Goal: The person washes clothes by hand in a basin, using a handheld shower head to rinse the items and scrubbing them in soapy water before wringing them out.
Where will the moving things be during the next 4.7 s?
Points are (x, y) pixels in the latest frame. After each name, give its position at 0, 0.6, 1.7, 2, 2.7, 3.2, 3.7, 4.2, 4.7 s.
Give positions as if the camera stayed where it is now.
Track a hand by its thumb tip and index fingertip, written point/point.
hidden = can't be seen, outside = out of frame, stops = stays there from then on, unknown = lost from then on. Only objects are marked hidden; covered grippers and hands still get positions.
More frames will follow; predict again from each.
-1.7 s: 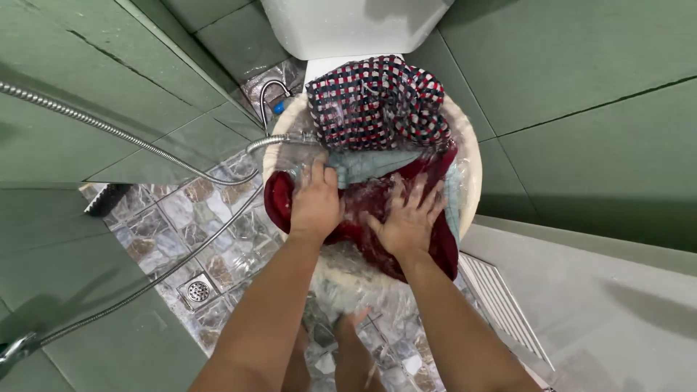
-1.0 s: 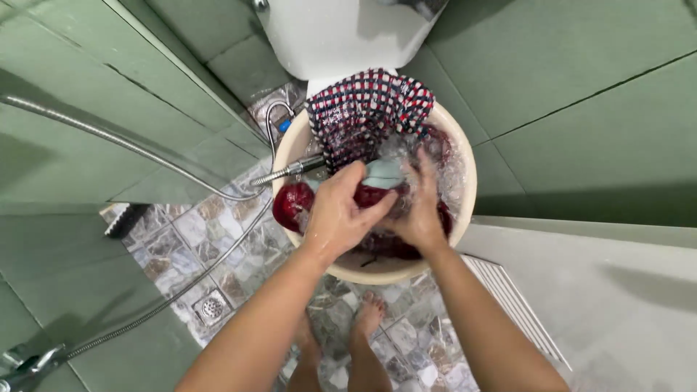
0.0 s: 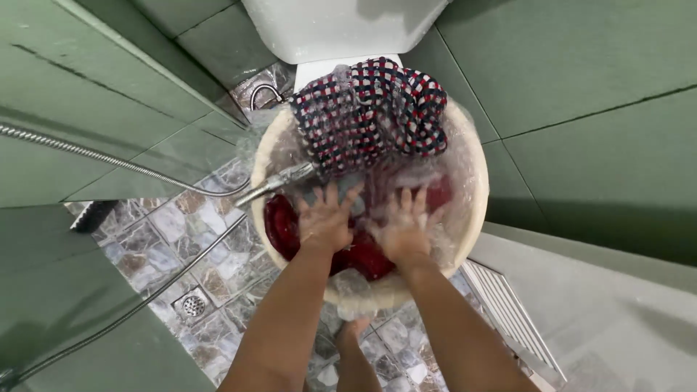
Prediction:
maroon star mat with light blue back: (359, 234) (373, 206) (369, 233) (368, 215) (374, 216) (368, 211) (389, 239) (366, 225) (359, 215)
left hand: (352, 235)/(355, 190) (375, 212)/(389, 176) (347, 228)/(339, 194) (356, 222)/(356, 195) (346, 240)/(357, 190) (352, 210)/(362, 182) (351, 214)/(340, 204) (333, 225)/(352, 188) (339, 220)/(349, 194)
right hand: (367, 227)/(389, 192) (365, 247)/(404, 171) (375, 239)/(383, 204) (382, 240)/(394, 200) (372, 217)/(406, 191) (381, 212)/(394, 193) (385, 291)/(386, 272) (373, 221)/(420, 194) (365, 225)/(389, 205)

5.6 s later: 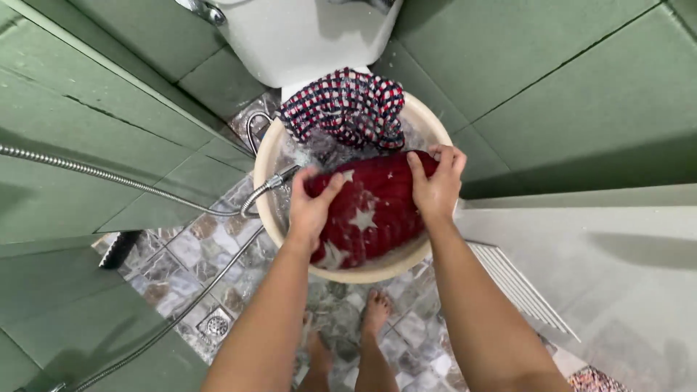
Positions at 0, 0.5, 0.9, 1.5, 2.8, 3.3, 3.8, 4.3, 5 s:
maroon star mat with light blue back: (368, 212) (351, 249) (348, 198) (374, 220) (375, 187) (420, 245) (405, 174) (396, 172) (399, 215)
left hand: (341, 178)/(331, 168) (343, 194)/(335, 183) (336, 181)/(316, 142) (356, 181)/(350, 181) (260, 150)/(252, 59) (393, 86)/(460, 67) (360, 232)/(347, 189) (352, 189)/(338, 173) (362, 202)/(349, 195)
right hand: (399, 157)/(418, 147) (371, 207)/(387, 182) (367, 211)/(377, 179) (393, 171)/(402, 163) (564, 123)/(608, 71) (367, 192)/outside (364, 192)/(363, 171) (387, 161)/(390, 153) (457, 175)/(476, 142)

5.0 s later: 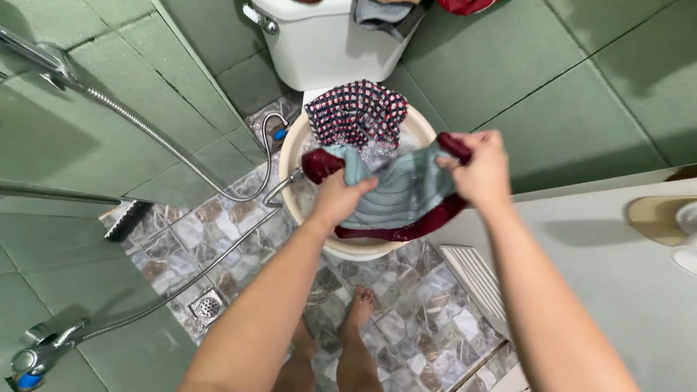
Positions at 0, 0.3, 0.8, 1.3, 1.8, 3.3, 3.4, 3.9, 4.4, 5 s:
maroon star mat with light blue back: (394, 194) (363, 197) (363, 184) (401, 146) (266, 49) (182, 242) (182, 229) (264, 220) (254, 244) (153, 243)
left hand: (367, 180)/(355, 179) (345, 204)/(338, 194) (358, 220)/(349, 204) (328, 153)/(330, 152) outside (168, 292)/(150, 223) (149, 280)/(134, 215) (272, 233)/(256, 212) (256, 237)/(246, 230) (161, 202)/(153, 187)
right hand: (440, 164)/(454, 140) (378, 199)/(393, 171) (364, 190)/(383, 178) (428, 107)/(438, 92) unknown

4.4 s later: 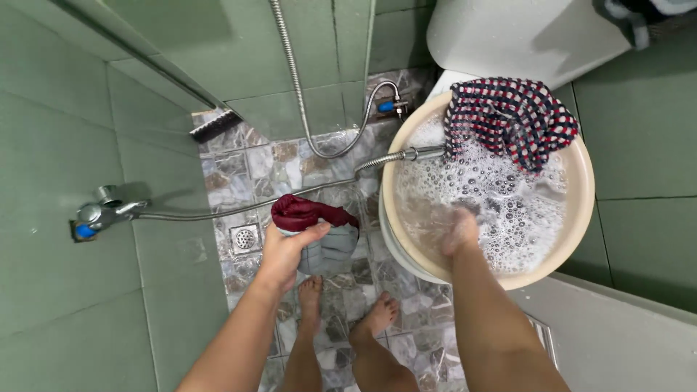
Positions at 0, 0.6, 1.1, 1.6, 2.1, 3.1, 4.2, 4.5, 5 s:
maroon star mat with light blue back: (318, 232) (256, 215) outside outside (230, 215) (236, 190) (245, 178) (341, 125) hidden
left hand: (325, 227)/(316, 212) (288, 171)/(280, 143) unknown
right hand: (451, 205)/(436, 204) (237, 276)/(298, 132) outside unknown

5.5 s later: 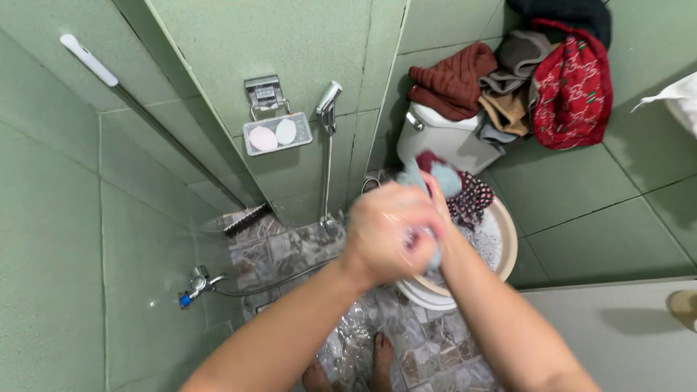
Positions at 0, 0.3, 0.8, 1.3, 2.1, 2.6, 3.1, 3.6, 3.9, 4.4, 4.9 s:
maroon star mat with light blue back: (430, 185) (374, 155) (405, 188) (450, 198) (445, 200) (403, 201) (345, 209) (341, 206) (346, 205) (356, 232) (386, 226)
left hand: (413, 230)/(423, 231) (430, 279)/(427, 276) (343, 263)/(298, 222) (303, 260)/(346, 258) (310, 221)/(320, 218) (387, 221)/(374, 205) (393, 281)/(396, 278) (362, 284)/(364, 280) (325, 281)/(315, 271) (277, 243)/(312, 227) (266, 203)/(289, 194)
right hand: (421, 168)/(400, 180) (359, 175)/(361, 182) (401, 189)/(392, 179) (442, 186)/(420, 196) (540, 202)/(521, 161) (442, 154)/(424, 163) (323, 167)/(335, 160) (350, 164)/(359, 165) (380, 161)/(382, 163) (450, 231)/(418, 207) (521, 221)/(483, 204)

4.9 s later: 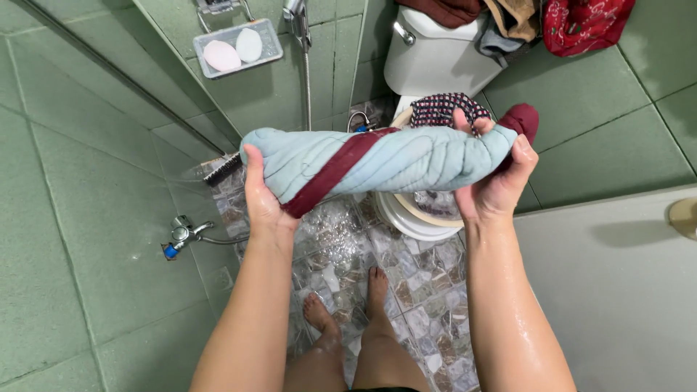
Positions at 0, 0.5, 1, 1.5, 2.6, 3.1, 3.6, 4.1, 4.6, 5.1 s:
maroon star mat with light blue back: (381, 161) (342, 150) (345, 139) (302, 169) (335, 151) (378, 71) (394, 40) (417, 15) outside (466, 2)
rust-brown mat with black back: (444, 11) (444, 11) (444, 11) (444, 11) (444, 11) (444, 11) outside outside outside (596, 99)
left hand: (247, 147)/(273, 136) (308, 129)/(236, 77) (449, 210)/(455, 205) (396, 180)/(398, 165) (280, 230)/(284, 198) (378, 107)/(341, 69) (392, 61)/(367, 40) (411, 28)/(384, 6) outside (440, 27)/outside
right hand: (531, 140)/(487, 127) (434, 119)/(424, 128) (295, 60)/(303, 64) (253, 116)/(269, 110) (367, 92)/(367, 99) outside (452, 10)/outside outside outside (662, 91)/(639, 71)

